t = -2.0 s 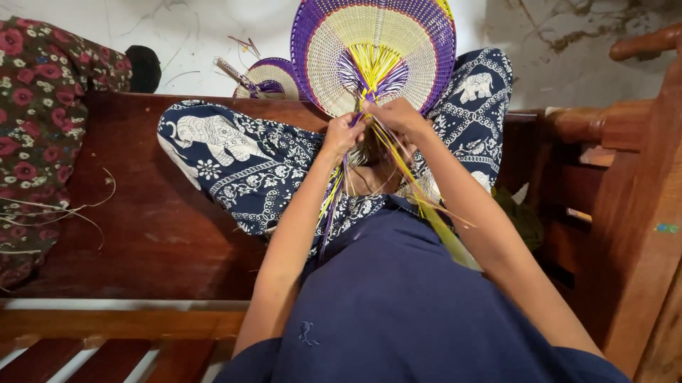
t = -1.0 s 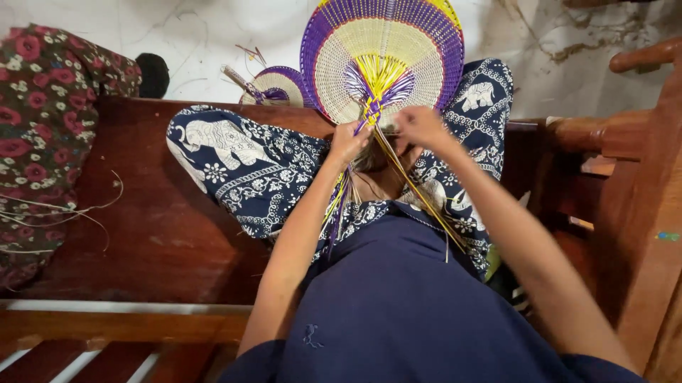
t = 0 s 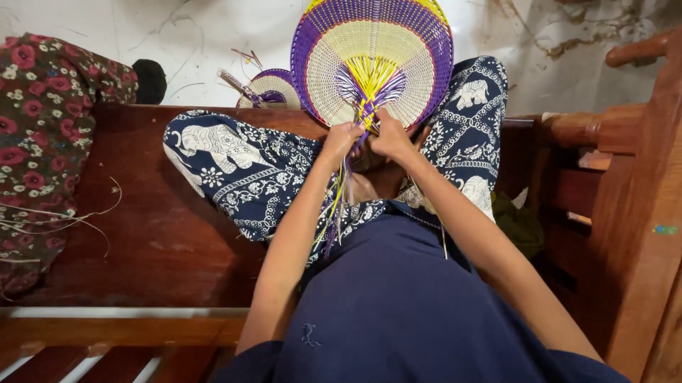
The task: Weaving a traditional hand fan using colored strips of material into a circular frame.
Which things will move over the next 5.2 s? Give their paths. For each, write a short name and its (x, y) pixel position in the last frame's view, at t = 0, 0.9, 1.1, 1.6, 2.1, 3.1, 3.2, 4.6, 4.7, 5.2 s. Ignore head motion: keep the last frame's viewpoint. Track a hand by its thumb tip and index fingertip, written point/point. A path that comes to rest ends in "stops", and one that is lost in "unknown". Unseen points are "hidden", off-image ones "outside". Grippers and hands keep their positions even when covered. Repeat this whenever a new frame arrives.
left hand: (365, 125)/(363, 134) (361, 129)/(359, 129) (360, 126)/(360, 138) (353, 127)/(349, 134) (364, 124)/(358, 134) (382, 178)/(376, 176) (390, 182)/(377, 182) (359, 127)/(361, 128) (357, 131)/(357, 132) (366, 121)/(357, 115)
right hand: (365, 138)/(373, 122) (362, 139)/(373, 127) (369, 137)/(372, 124) (365, 124)/(371, 122) (366, 116)/(374, 132) (357, 136)/(363, 133) (360, 138)/(365, 129) (368, 140)/(365, 129) (370, 138)/(365, 129) (372, 146)/(364, 134)

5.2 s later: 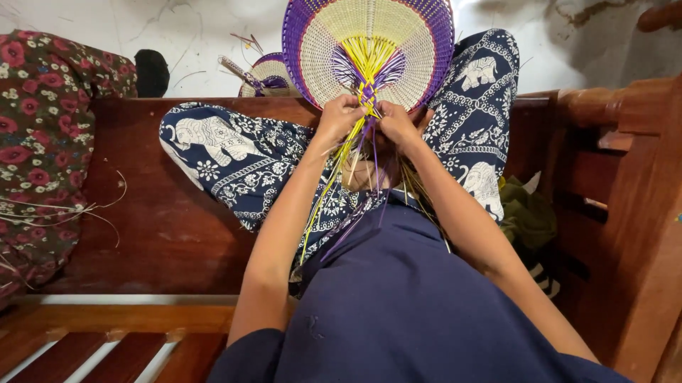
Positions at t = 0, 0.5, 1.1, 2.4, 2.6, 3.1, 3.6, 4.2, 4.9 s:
left hand: (368, 106)/(359, 99) (366, 118)/(357, 120) (363, 130)/(358, 115) (369, 114)/(363, 119) (364, 108)/(360, 107) (359, 111)/(361, 113) (362, 116)/(356, 109) (369, 122)/(363, 115) (367, 132)/(360, 112)
right hand: (373, 133)/(364, 121) (367, 124)/(367, 117) (367, 121)/(370, 109) (375, 119)/(378, 110) (374, 120)/(376, 110) (375, 123)/(372, 117) (379, 121)/(371, 112) (371, 119)/(370, 116) (376, 126)/(382, 121)

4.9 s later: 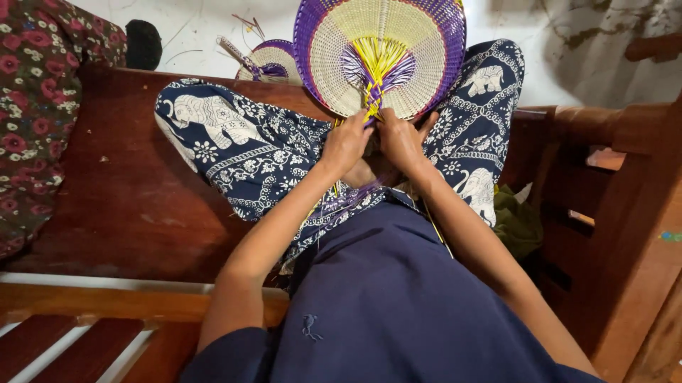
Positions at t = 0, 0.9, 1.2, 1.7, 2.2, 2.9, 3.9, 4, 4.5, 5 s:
left hand: (371, 130)/(365, 110) (373, 120)/(371, 123) (374, 121)/(373, 119) (370, 121)/(369, 123) (364, 110)/(369, 122) (367, 117)/(368, 127) stops
right hand: (379, 125)/(385, 121) (376, 116)/(379, 109) (379, 112)/(379, 110) (383, 116)/(379, 111) (382, 112)/(384, 107) (384, 113)/(385, 104) (386, 115)/(385, 106) (384, 117)/(386, 107) (379, 116)/(377, 104) (372, 141)/(383, 136)

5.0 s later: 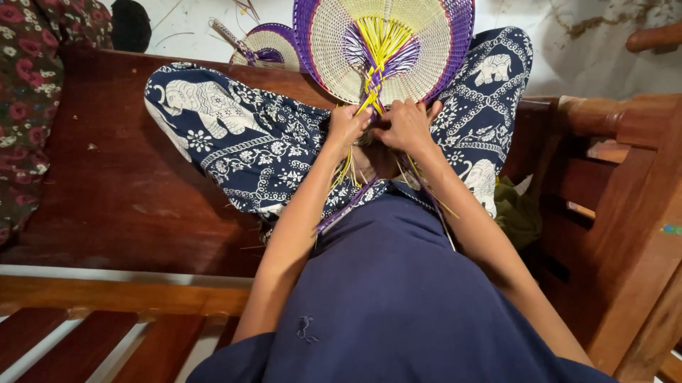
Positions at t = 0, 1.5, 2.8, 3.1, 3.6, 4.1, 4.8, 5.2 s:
left hand: (369, 109)/(370, 114) (372, 105)/(369, 121) (374, 103)/(368, 121) (374, 100)/(370, 118) (384, 105)/(372, 123) (377, 105)/(370, 116) (370, 115)/(368, 117) (376, 112)/(373, 115)
right hand: (372, 131)/(383, 125) (382, 115)/(384, 110) (383, 106)/(384, 102) (385, 106)/(382, 99) (392, 118)/(388, 126) (363, 132)/(359, 137) (372, 80)/(385, 89) (381, 107)/(379, 108)

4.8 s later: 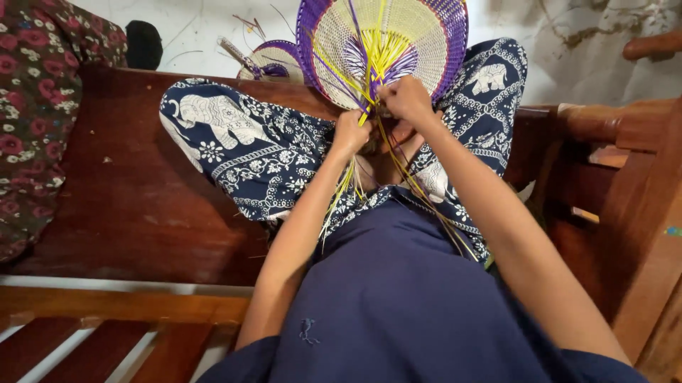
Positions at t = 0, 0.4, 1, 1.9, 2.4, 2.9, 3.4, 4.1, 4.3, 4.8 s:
left hand: (373, 124)/(371, 126) (379, 121)/(376, 124) (380, 121)/(379, 118) (377, 120)/(375, 121) (372, 110)/(373, 115) (372, 121)/(370, 124) (371, 121)/(370, 125) (371, 117)/(369, 121) (372, 115)/(370, 125) (371, 122)/(370, 117)
right hand: (374, 90)/(387, 99) (384, 116)/(382, 117) (375, 100)/(389, 120) (386, 138)/(391, 136) (377, 106)/(379, 121) (381, 118)/(389, 123) (380, 125)/(383, 131) (380, 123)/(384, 125) (381, 125)/(380, 120) (377, 115)/(380, 121)

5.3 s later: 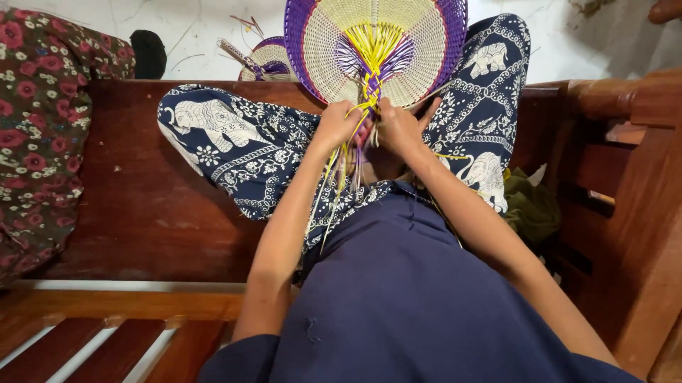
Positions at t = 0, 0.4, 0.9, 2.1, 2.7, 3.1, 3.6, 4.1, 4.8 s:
left hand: (372, 115)/(366, 122) (357, 116)/(354, 120) (360, 111)/(363, 109) (379, 100)/(372, 113) (369, 117)/(364, 101) (369, 109)/(364, 111) (378, 118)/(361, 109) (378, 124)/(366, 131) (377, 127)/(370, 127)
right hand: (376, 127)/(383, 113) (374, 99)/(374, 107) (369, 108)/(383, 102) (373, 125)/(370, 114) (383, 120)/(377, 122) (372, 134)/(380, 118) (380, 119)/(386, 117) (378, 121)/(384, 117) (381, 129)/(384, 124)

